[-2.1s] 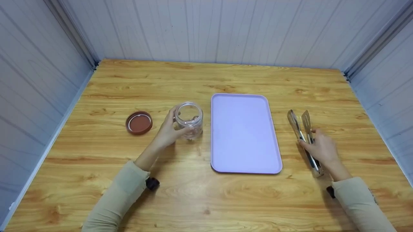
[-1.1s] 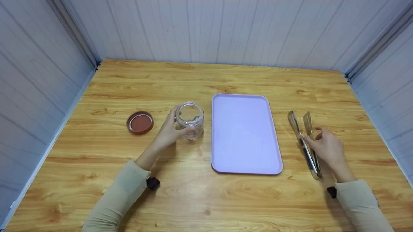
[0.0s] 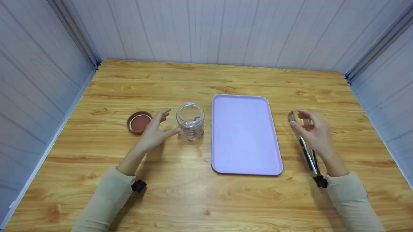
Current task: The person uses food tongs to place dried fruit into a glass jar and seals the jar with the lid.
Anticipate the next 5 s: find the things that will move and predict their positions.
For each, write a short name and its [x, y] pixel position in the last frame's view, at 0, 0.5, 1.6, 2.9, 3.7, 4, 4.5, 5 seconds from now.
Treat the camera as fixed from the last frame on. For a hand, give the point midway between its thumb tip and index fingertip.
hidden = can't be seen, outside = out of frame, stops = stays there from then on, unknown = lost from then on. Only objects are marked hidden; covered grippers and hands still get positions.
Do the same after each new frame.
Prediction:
left hand: [173, 118] [150, 111] [130, 115] [134, 121] stops
right hand: [293, 117] [267, 113] [227, 114] [197, 116] [193, 116] [192, 116] [191, 118] [192, 114]

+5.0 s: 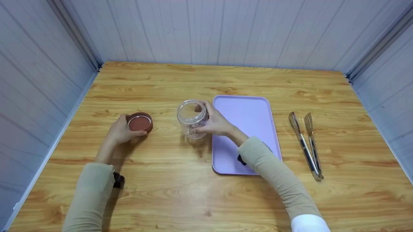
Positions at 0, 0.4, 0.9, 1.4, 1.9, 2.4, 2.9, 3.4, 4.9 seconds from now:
clear glass jar: [193, 119] [203, 113] [213, 112] [218, 118] [222, 127] [223, 136] [226, 140] [229, 142] [230, 143]
red-brown jar lid: [139, 124] [142, 121] [146, 114] [148, 114] [150, 116] [156, 119] [177, 127] [199, 135] [215, 142]
left hand: [135, 123] [137, 120] [141, 112] [140, 112] [141, 115] [148, 117] [171, 122] [199, 132] [217, 138]
right hand: [192, 115] [202, 108] [211, 108] [217, 116] [220, 126] [222, 136] [223, 140] [226, 141] [224, 144]

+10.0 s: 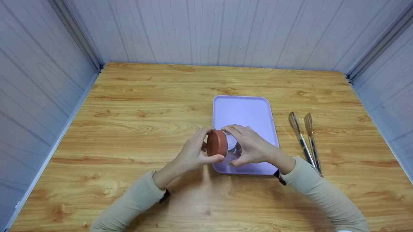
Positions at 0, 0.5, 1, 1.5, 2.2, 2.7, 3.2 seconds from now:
clear glass jar: [230, 146] [230, 144] [229, 144] [226, 143] [194, 138] [181, 131] [177, 128]
red-brown jar lid: [217, 145] [217, 142] [216, 141] [214, 140] [192, 130] [178, 123] [176, 119]
left hand: [218, 142] [219, 139] [222, 140] [222, 140] [199, 130] [185, 122] [182, 117]
right hand: [223, 146] [222, 144] [219, 142] [217, 142] [244, 132] [275, 131] [293, 130]

